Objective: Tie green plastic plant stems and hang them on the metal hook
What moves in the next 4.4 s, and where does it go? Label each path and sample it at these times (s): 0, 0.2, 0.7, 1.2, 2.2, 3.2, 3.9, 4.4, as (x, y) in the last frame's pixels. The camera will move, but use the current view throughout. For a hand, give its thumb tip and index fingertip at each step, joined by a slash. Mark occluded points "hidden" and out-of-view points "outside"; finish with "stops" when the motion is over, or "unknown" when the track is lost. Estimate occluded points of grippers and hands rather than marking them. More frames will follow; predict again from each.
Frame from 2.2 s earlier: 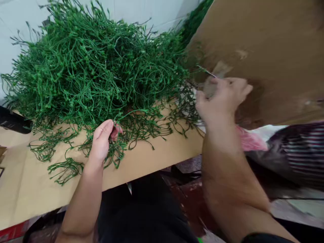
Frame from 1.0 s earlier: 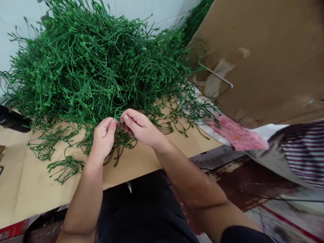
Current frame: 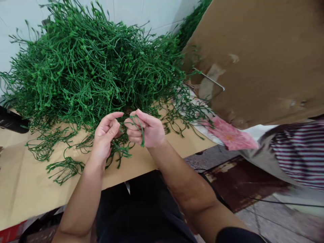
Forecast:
bunch of green plastic plant stems: (127, 132) (127, 132) (124, 137) (126, 140) (126, 140) (123, 138) (129, 136) (129, 134)
left hand: (120, 123)/(120, 116) (127, 128)/(127, 116) (129, 127)/(125, 122) (129, 134)/(129, 136) (131, 127)/(134, 126) (127, 127)/(127, 132) (136, 133)/(133, 136) (133, 131)/(134, 136)
right hand: (135, 106)/(144, 124) (134, 110)/(142, 127) (123, 121)/(132, 129) (124, 129)/(138, 137) (207, 80)/(198, 88) (123, 126)/(132, 129) (131, 124)/(135, 129) (133, 121)/(137, 127)

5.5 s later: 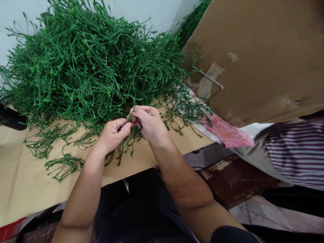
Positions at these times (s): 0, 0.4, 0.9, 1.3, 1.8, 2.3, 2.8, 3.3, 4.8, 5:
bunch of green plastic plant stems: (129, 130) (124, 129) (127, 126) (128, 126) (127, 125) (122, 126) (119, 143) (116, 136) (120, 135) (121, 136)
left hand: (133, 125)/(124, 134) (128, 120)/(125, 133) (121, 118)/(126, 112) (123, 120)/(126, 117) (126, 119)/(124, 121) (124, 117)/(120, 128) (116, 124)/(113, 138) (118, 116)/(120, 122) (122, 120)/(122, 118) (125, 123)/(124, 123)
right hand: (132, 112)/(137, 119) (125, 108)/(130, 116) (126, 117)/(133, 119) (126, 108)/(131, 116) (125, 109)/(128, 116) (127, 101)/(130, 109) (128, 108)/(134, 119) (127, 115)/(138, 109) (125, 117)/(130, 120) (129, 112)/(133, 118)

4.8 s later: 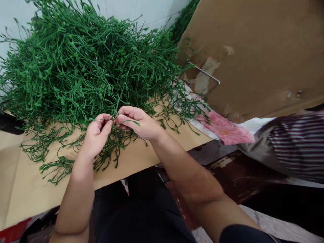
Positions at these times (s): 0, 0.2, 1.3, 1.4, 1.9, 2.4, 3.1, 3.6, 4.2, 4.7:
bunch of green plastic plant stems: (111, 137) (113, 138) (102, 148) (103, 147) (111, 144) (112, 144) (110, 151) (89, 152) (107, 144) (104, 144)
left hand: (113, 122)/(113, 120) (117, 125)/(116, 125) (78, 110)/(86, 135) (91, 110)/(92, 135) (111, 119)/(109, 132) (113, 120)/(108, 137) (105, 120)/(99, 142) (58, 112)/(69, 138) (99, 112)/(109, 117) (101, 115)/(106, 118)
right hand: (114, 119)/(121, 122) (118, 115)/(124, 119) (141, 90)/(145, 111) (145, 85)/(145, 107) (107, 126)/(111, 124) (111, 125)/(115, 125) (120, 108)/(125, 124) (180, 76)/(176, 98) (134, 113)/(135, 106) (101, 133)/(105, 128)

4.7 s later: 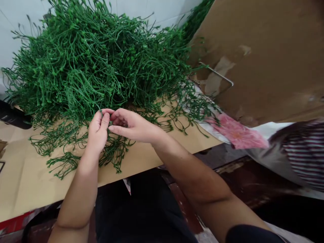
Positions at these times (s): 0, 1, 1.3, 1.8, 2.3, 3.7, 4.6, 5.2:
bunch of green plastic plant stems: (111, 140) (115, 141) (115, 144) (117, 141) (116, 146) (114, 143) (115, 145) (121, 142)
left hand: (110, 112)/(114, 115) (118, 120)/(117, 131) (114, 117)/(106, 134) (123, 120)/(118, 126) (120, 123)/(117, 137) (117, 119)/(114, 133) (116, 119)/(123, 123) (122, 122)/(119, 130)
right hand: (109, 130)/(113, 124) (119, 120)/(124, 130) (122, 107)/(129, 123) (122, 109)/(128, 123) (121, 113)/(132, 126) (113, 119)/(122, 129) (204, 89)/(216, 89) (117, 121)/(118, 122)

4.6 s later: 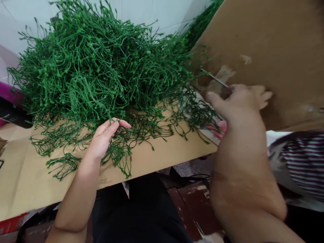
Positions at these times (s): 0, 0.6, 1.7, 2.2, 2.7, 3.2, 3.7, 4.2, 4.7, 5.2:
bunch of green plastic plant stems: (116, 147) (123, 144) (115, 141) (113, 143) (116, 146) (118, 145) (115, 142) (117, 142) (118, 144) (119, 145)
left hand: (119, 121)/(125, 126) (124, 125)/(120, 132) (116, 115)/(113, 121) (116, 115)/(111, 122) (120, 119)/(115, 130) (118, 118)/(114, 127) (107, 111)/(109, 116) (111, 113)/(113, 115) (118, 119)/(113, 120) (117, 118)/(114, 127)
right hand: (206, 95)/(218, 95) (120, 123)/(120, 124) (123, 118)/(116, 114) (117, 132)/(123, 129) (121, 131)/(127, 133) (121, 120)/(129, 134) (116, 122)/(115, 132) (123, 122)/(118, 124) (117, 128)/(119, 126) (120, 123)/(119, 127)

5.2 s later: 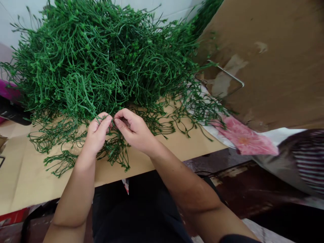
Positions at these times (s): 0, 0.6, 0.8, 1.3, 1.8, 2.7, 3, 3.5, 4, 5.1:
left hand: (113, 115)/(110, 125) (110, 115)/(107, 132) (109, 115)/(108, 132) (108, 113)/(114, 117) (109, 114)/(116, 116) (110, 115)/(115, 115) (110, 115)/(114, 117) (113, 118)/(114, 125) (111, 115)/(117, 116) (97, 111)/(110, 114)
right hand: (116, 121)/(115, 124) (113, 118)/(117, 128) (113, 119)/(117, 126) (117, 116)/(117, 122) (113, 116)/(114, 121) (121, 120)/(118, 121) (116, 123)/(120, 125) (120, 126)/(120, 127) (110, 117)/(116, 123) (209, 84)/(214, 93)

